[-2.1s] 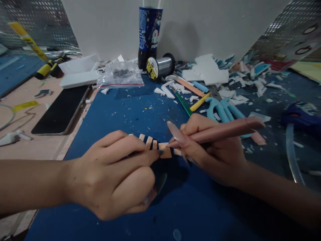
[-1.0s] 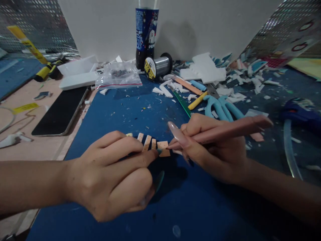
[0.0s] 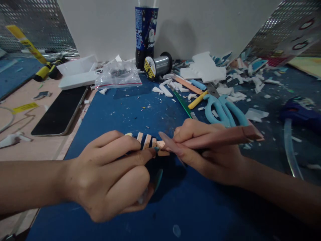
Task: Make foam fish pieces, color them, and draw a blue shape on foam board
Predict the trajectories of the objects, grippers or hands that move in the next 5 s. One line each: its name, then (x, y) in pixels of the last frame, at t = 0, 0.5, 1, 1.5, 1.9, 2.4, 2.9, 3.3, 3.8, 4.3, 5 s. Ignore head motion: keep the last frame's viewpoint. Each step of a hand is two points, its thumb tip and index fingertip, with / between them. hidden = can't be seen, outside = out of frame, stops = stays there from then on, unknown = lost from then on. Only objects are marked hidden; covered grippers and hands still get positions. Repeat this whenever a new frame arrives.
pink marker pen: (210, 140) (221, 139) (223, 142) (221, 142) (252, 111) (237, 126) (222, 133) (217, 135) (226, 136) (249, 112) hidden
segmented peach foam fish with yellow head: (153, 143) (154, 143) (154, 143) (154, 143) (155, 147) (150, 145) (149, 143) (148, 144) (148, 144) (147, 145) (149, 152)
translucent marker cap: (141, 198) (141, 199) (142, 199) (142, 196) (144, 143) (139, 187) (141, 198) (142, 196) (142, 199) (143, 173) (144, 137)
left hand: (148, 172)/(126, 183) (148, 172)/(126, 184) (149, 174)/(127, 184) (149, 175)/(130, 182) (153, 161)/(150, 150) (140, 185)/(136, 179) (136, 189)/(132, 183) (135, 190)/(133, 183) (136, 192)/(132, 184) unknown
right hand: (170, 142)/(182, 164) (179, 142)/(196, 170) (177, 144)/(199, 171) (174, 143)/(187, 166) (207, 102)/(207, 125) (193, 122)/(197, 144) (180, 135)/(191, 158) (177, 136)/(189, 157) (181, 136)/(196, 160) (200, 108)/(200, 127) unknown

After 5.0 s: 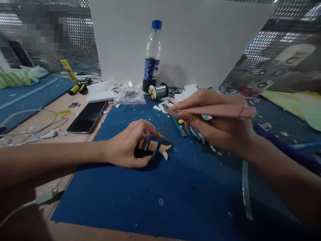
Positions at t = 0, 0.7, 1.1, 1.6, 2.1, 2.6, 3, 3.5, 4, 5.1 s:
pink marker pen: (213, 110) (192, 131) (186, 129) (192, 129) (187, 134) (185, 134) (183, 133) (183, 132) (185, 132) (186, 133)
segmented peach foam fish with yellow head: (147, 145) (146, 137) (152, 138) (152, 144) (150, 136) (148, 138) stops
translucent marker cap: (145, 135) (140, 131) (150, 137) (149, 143) (141, 164) hidden hidden hidden hidden hidden
left hand: (148, 153)/(149, 139) (139, 147)/(146, 138) (155, 157)/(153, 139) (154, 156)/(154, 150) (144, 164)/(140, 163) (139, 167)/(139, 166) (139, 167)/(139, 167) (140, 167)/(140, 166) (137, 165)/(137, 167) (138, 170)/(136, 166)
right hand: (174, 112)/(176, 117) (186, 118)/(180, 134) (181, 118)/(180, 130) (188, 117)/(184, 132) (178, 129)/(176, 137) (175, 130)/(174, 141) (174, 130)/(172, 140) (175, 127)/(175, 138) stops

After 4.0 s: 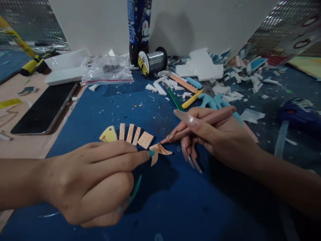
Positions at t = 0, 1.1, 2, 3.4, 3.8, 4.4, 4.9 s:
pink marker pen: (198, 126) (201, 127) (205, 130) (200, 134) (204, 125) (204, 134) (202, 134)
segmented peach foam fish with yellow head: (136, 137) (136, 136) hidden (136, 136) (159, 131) stops
right hand: (179, 117)/(179, 136) (181, 117)/(179, 139) (181, 120)/(180, 143) (181, 120)/(179, 144) (188, 110)/(183, 136) (183, 125)/(181, 145) (182, 129)/(182, 152)

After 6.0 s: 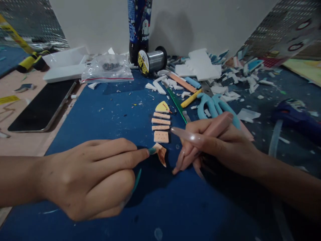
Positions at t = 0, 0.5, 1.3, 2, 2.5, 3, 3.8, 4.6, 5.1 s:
pink marker pen: (203, 143) (201, 138) (201, 134) (201, 133) (198, 133) (197, 135) (194, 130) (198, 130) (200, 130)
left hand: (127, 185)/(125, 177) (128, 188)/(126, 178) (127, 185)/(129, 179) (127, 186)/(128, 181) (122, 186)/(119, 182) (126, 195)/(123, 184) (122, 192)/(113, 183) (122, 199)/(115, 184) (121, 189)/(114, 185)
right hand: (183, 132)/(180, 156) (182, 129)/(178, 156) (184, 132)/(176, 154) (182, 124)/(177, 145) (177, 127)/(173, 145) (175, 126)/(173, 147) (174, 123)/(173, 138) (177, 120)/(173, 141) (180, 119)/(179, 144)

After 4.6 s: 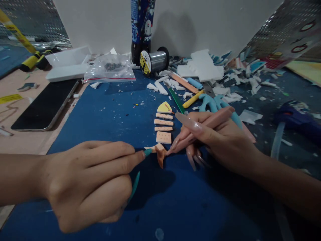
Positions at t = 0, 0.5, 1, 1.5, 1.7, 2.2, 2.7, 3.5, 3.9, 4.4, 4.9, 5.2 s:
pink marker pen: (201, 131) (202, 131) (198, 129) (202, 126) (205, 130) (214, 138) (216, 141) (223, 146) (224, 142) (224, 144) (219, 145) (219, 144)
segmented peach foam fish with yellow head: (164, 131) (164, 130) (164, 130) (171, 139) (171, 139) (172, 139) (173, 141) stops
left hand: (124, 199)/(116, 184) (123, 188)/(115, 185) (123, 190)/(119, 186) (124, 194)/(117, 186) (125, 195)/(118, 186) (125, 194)/(117, 182) (122, 197)/(118, 181) (121, 191)/(117, 182) (122, 197)/(118, 181) (119, 187)/(117, 182) (119, 191)/(117, 180) (127, 204)/(115, 212)
right hand: (180, 121)/(175, 142) (182, 120)/(181, 144) (184, 118)/(177, 138) (190, 115)/(179, 136) (192, 118)/(179, 138) (194, 133)/(183, 149) (191, 138)/(181, 153) (193, 140)/(188, 157) (191, 135)/(190, 156) (190, 140)/(185, 155) (187, 146)/(184, 159) (190, 145)/(185, 156)

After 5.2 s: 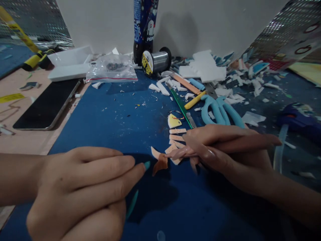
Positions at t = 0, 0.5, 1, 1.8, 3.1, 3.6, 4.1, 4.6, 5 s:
pink marker pen: (223, 147) (221, 134) (223, 138) (223, 144) (220, 137) (218, 141) (215, 143) (211, 133) (213, 133)
segmented peach foam fish with yellow head: (177, 145) (177, 145) (185, 148) (195, 169) stops
translucent marker cap: hidden (134, 173) (130, 156) (129, 160) (131, 163) (131, 165) (132, 166) stops
left hand: (129, 206)/(116, 214) (149, 190)/(140, 172) (142, 173)/(141, 169) (141, 177)/(133, 173) (142, 177)/(134, 173) (141, 176)/(134, 175) stops
right hand: (194, 147)/(188, 158) (199, 124)/(188, 148) (199, 126)/(191, 144) (196, 137)/(194, 163) (194, 133)/(190, 154) (192, 136)/(191, 161) (191, 138)/(191, 163) (189, 130)/(192, 156) (190, 128)/(194, 151)

